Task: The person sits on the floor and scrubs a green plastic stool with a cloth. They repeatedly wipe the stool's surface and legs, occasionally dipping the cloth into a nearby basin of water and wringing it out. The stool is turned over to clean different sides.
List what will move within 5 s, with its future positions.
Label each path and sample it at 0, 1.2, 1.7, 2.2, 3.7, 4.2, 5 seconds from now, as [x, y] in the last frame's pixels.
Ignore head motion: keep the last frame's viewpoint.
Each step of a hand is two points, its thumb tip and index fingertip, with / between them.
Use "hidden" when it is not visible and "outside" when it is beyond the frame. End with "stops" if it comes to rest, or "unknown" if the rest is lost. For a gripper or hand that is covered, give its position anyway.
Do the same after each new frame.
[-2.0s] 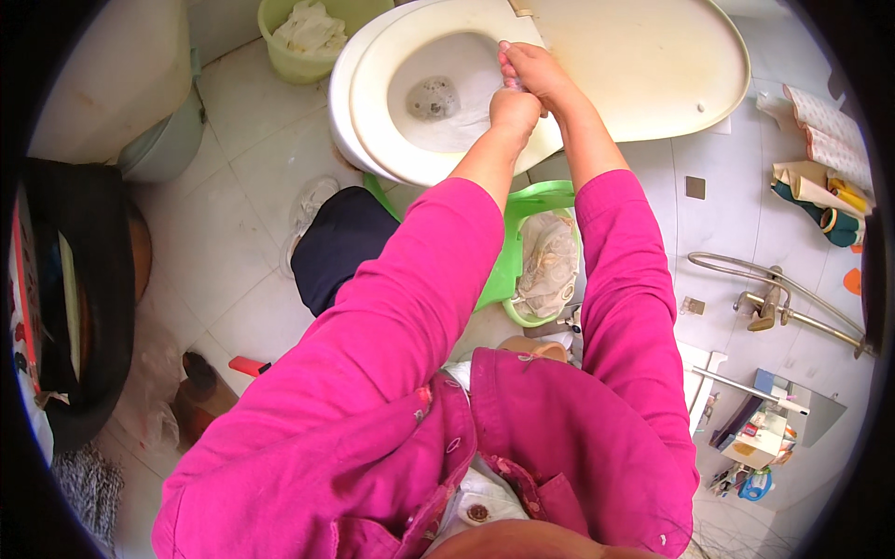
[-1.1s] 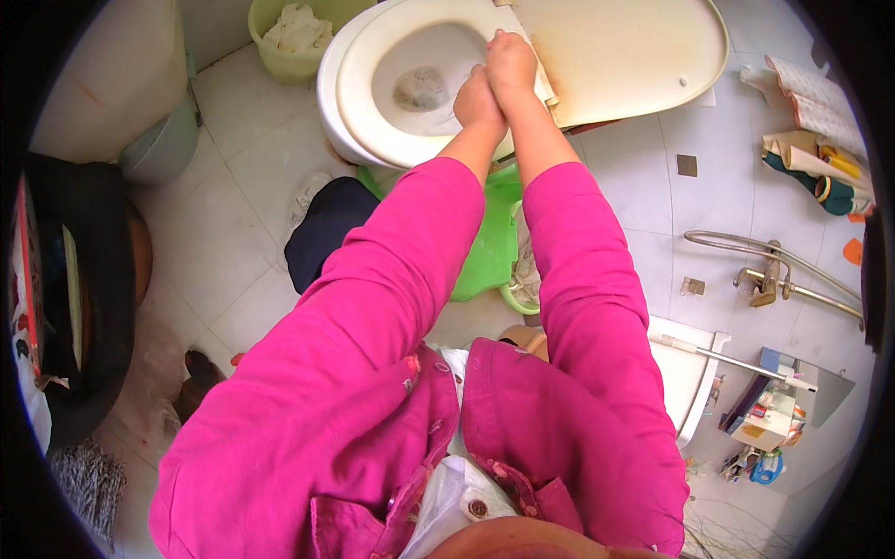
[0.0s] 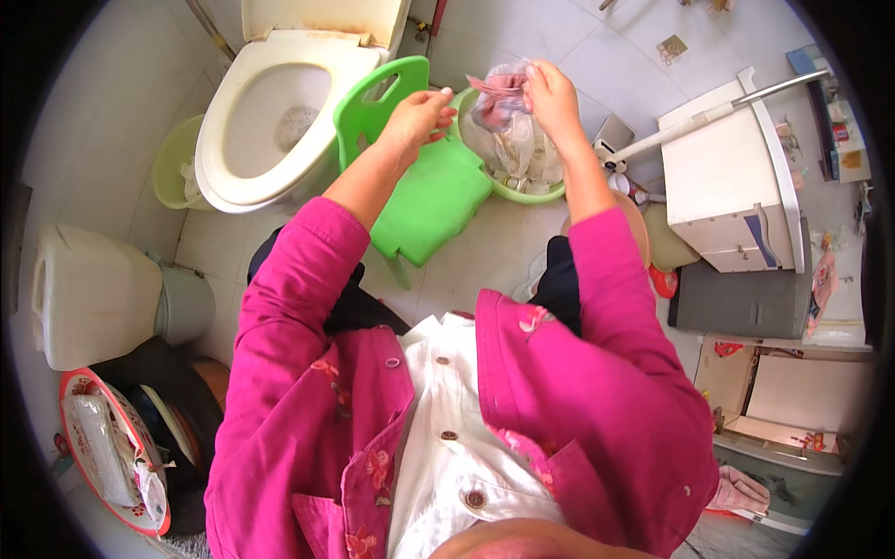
small green plastic chair: [414, 175] [414, 175] [414, 175] [414, 175] [402, 160] [411, 171] [405, 164]
pink cleaning cloth: [503, 92] [493, 134] [479, 108] [467, 185] [356, 98] [419, 70] [385, 96]
left hand: [451, 87]/[450, 97] [467, 117]/[475, 131] [394, 64]/[427, 61] [486, 130]/[496, 147] [357, 92]/[349, 89] [409, 76]/[417, 60] [371, 116]/[377, 112]
right hand: [523, 69]/[517, 76] [552, 117]/[544, 128] [604, 134]/[599, 141] [496, 147]/[480, 136] [432, 215]/[435, 191] stops

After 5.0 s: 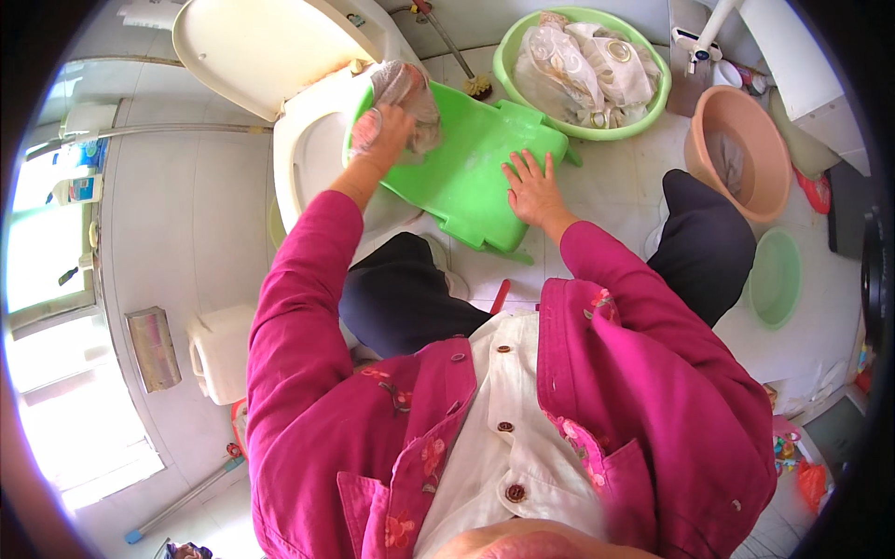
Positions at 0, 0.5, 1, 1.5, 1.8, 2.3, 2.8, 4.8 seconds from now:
pink cleaning cloth: [403, 106] [401, 49] [477, 143] [459, 124] [460, 114] [460, 127] [472, 113] [468, 171]
left hand: [402, 131]/[404, 124] [417, 59]/[409, 49] [488, 168]/[481, 149] [454, 151]/[452, 134] [452, 135]/[452, 121] [457, 148]/[455, 134] [491, 135]/[486, 119] [500, 195]/[475, 171]

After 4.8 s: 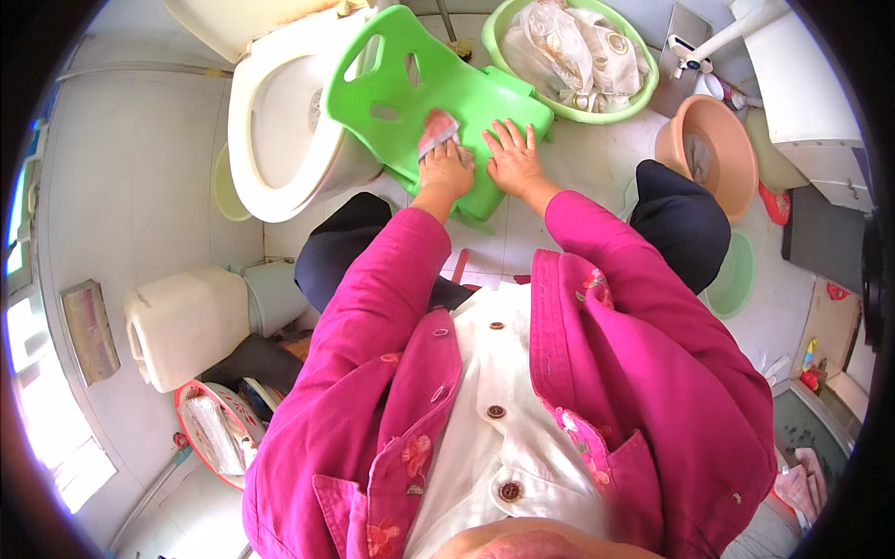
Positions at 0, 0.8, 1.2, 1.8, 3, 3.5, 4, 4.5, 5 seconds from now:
small green plastic chair: [434, 112] [428, 119] [433, 105] [439, 117] [429, 121] [432, 111] [464, 142] [470, 146] [475, 143]
pink cleaning cloth: [439, 134] [468, 81] [409, 143] [424, 122] [447, 72] [418, 138] [463, 126] [423, 140] [442, 176]
left hand: [470, 162]/[446, 135] [345, 65]/[338, 53] [343, 65]/[337, 53] [345, 62]/[339, 52] [344, 62]/[339, 57] [347, 62]/[343, 59] [414, 43]/[424, 40] [422, 62]/[416, 51] [421, 64]/[414, 52]
right hand: [493, 159]/[488, 132] [461, 108]/[467, 77] [413, 178]/[407, 146] [425, 154]/[420, 127] [447, 68]/[453, 64] [420, 166]/[415, 159] [469, 140]/[462, 130] [428, 178]/[425, 167] [433, 189]/[432, 183]

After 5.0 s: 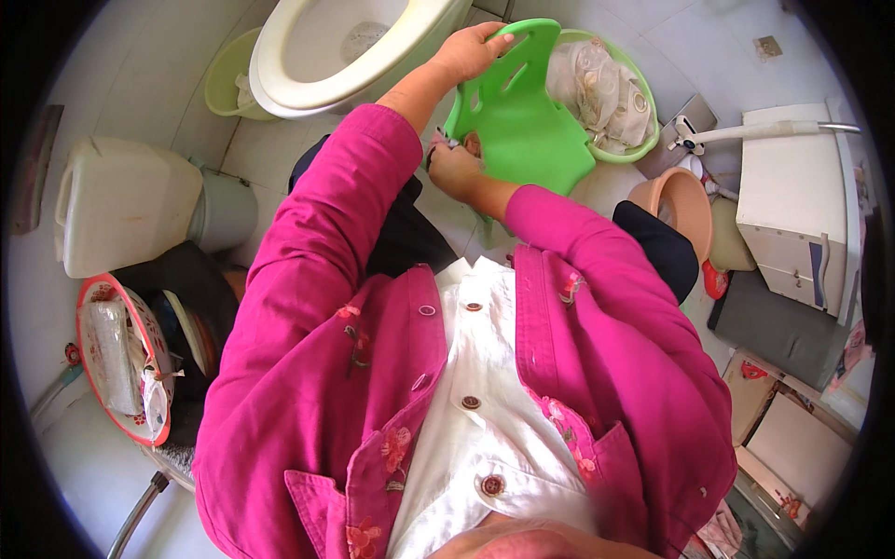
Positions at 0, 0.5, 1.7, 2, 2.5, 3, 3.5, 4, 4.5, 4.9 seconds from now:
small green plastic chair: [517, 123] [502, 140] [511, 132] [507, 135] [502, 153] [516, 133] [515, 136] [519, 126] [523, 131] [565, 182]
pink cleaning cloth: [453, 145] [512, 115] [482, 164] [492, 178] [531, 133] [492, 184] [508, 190] [572, 123] [541, 166] [639, 144]
left hand: [515, 38]/[504, 28] [509, 37]/[502, 27] [512, 37]/[506, 29] [516, 41]/[506, 32] [514, 39]/[511, 35] [512, 38]/[505, 33] [503, 38]/[494, 30] [505, 46]/[493, 38] [511, 37]/[509, 38] [632, 142]/[628, 110]
right hand: [440, 153]/[439, 148] [511, 119]/[506, 107] [471, 188]/[467, 184] [507, 199]/[507, 195] [542, 124]/[539, 104] [505, 216]/[503, 211] [501, 218]/[502, 207] [578, 128]/[580, 126] [537, 147]/[537, 151] [644, 89]/[628, 100]

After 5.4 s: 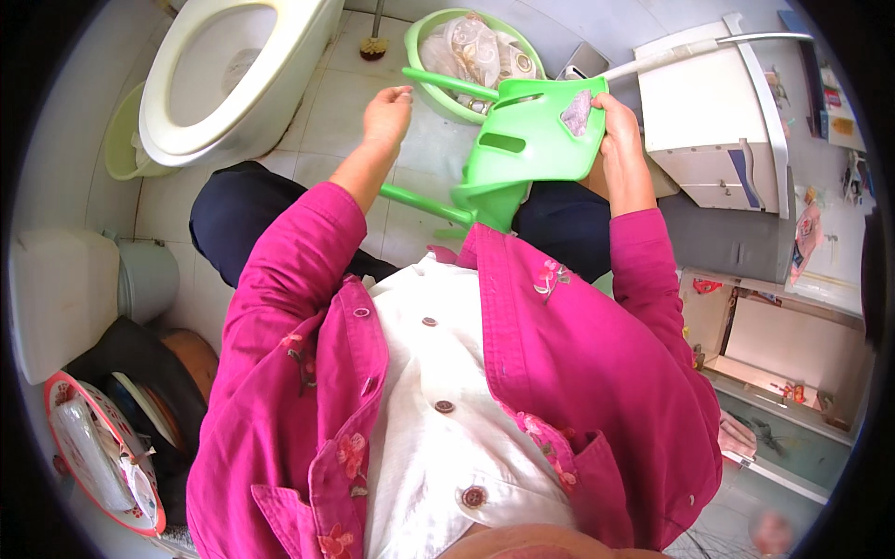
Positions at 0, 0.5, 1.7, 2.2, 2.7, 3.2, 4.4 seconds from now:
small green plastic chair: [515, 151] [497, 141] [517, 141] [527, 149] [534, 153] [529, 148] [528, 162]
pink cleaning cloth: [578, 113] [578, 121] [548, 159] [481, 109] [527, 106] [556, 58] [608, 134]
left hand: [410, 93]/[414, 91] [490, 106]/[495, 94] [536, 128]/[536, 124] [502, 87]/[479, 85] [534, 106]/[524, 116] [567, 39]/[566, 48] [606, 138]/[607, 144]
right hand: [592, 97]/[585, 96] [597, 115]/[588, 109] [611, 133]/[608, 122] [606, 148]/[616, 134] [603, 167]/[623, 152] [610, 143]/[618, 134] [612, 143]/[609, 125]

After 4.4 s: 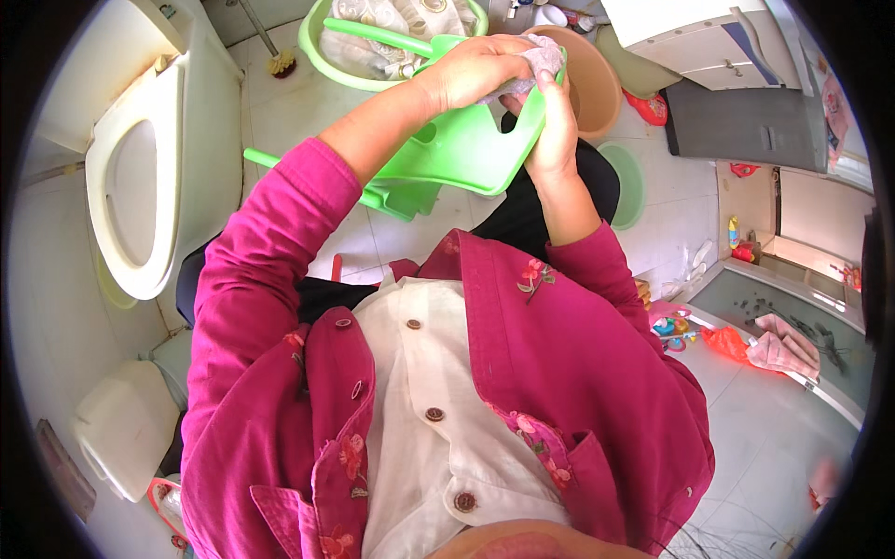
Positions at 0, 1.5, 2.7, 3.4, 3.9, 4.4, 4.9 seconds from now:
small green plastic chair: [447, 143] [446, 122] [448, 124] [443, 130] [422, 130] stops
pink cleaning cloth: [534, 64] [528, 96] [414, 160] [392, 83] [466, 131] [319, 137] [332, 197]
left hand: [531, 73]/[543, 75] [512, 119]/[526, 103] [418, 194]/[437, 174] [393, 97]/[389, 94] [463, 170]/[483, 145] [304, 130]/[312, 134] [319, 191]/[320, 182]
right hand: [545, 73]/[540, 46] [549, 73]/[525, 59] [555, 68]/[532, 51] [550, 59]/[528, 48] [534, 46]/[511, 39] [541, 51]/[516, 45] [535, 47]/[510, 41]

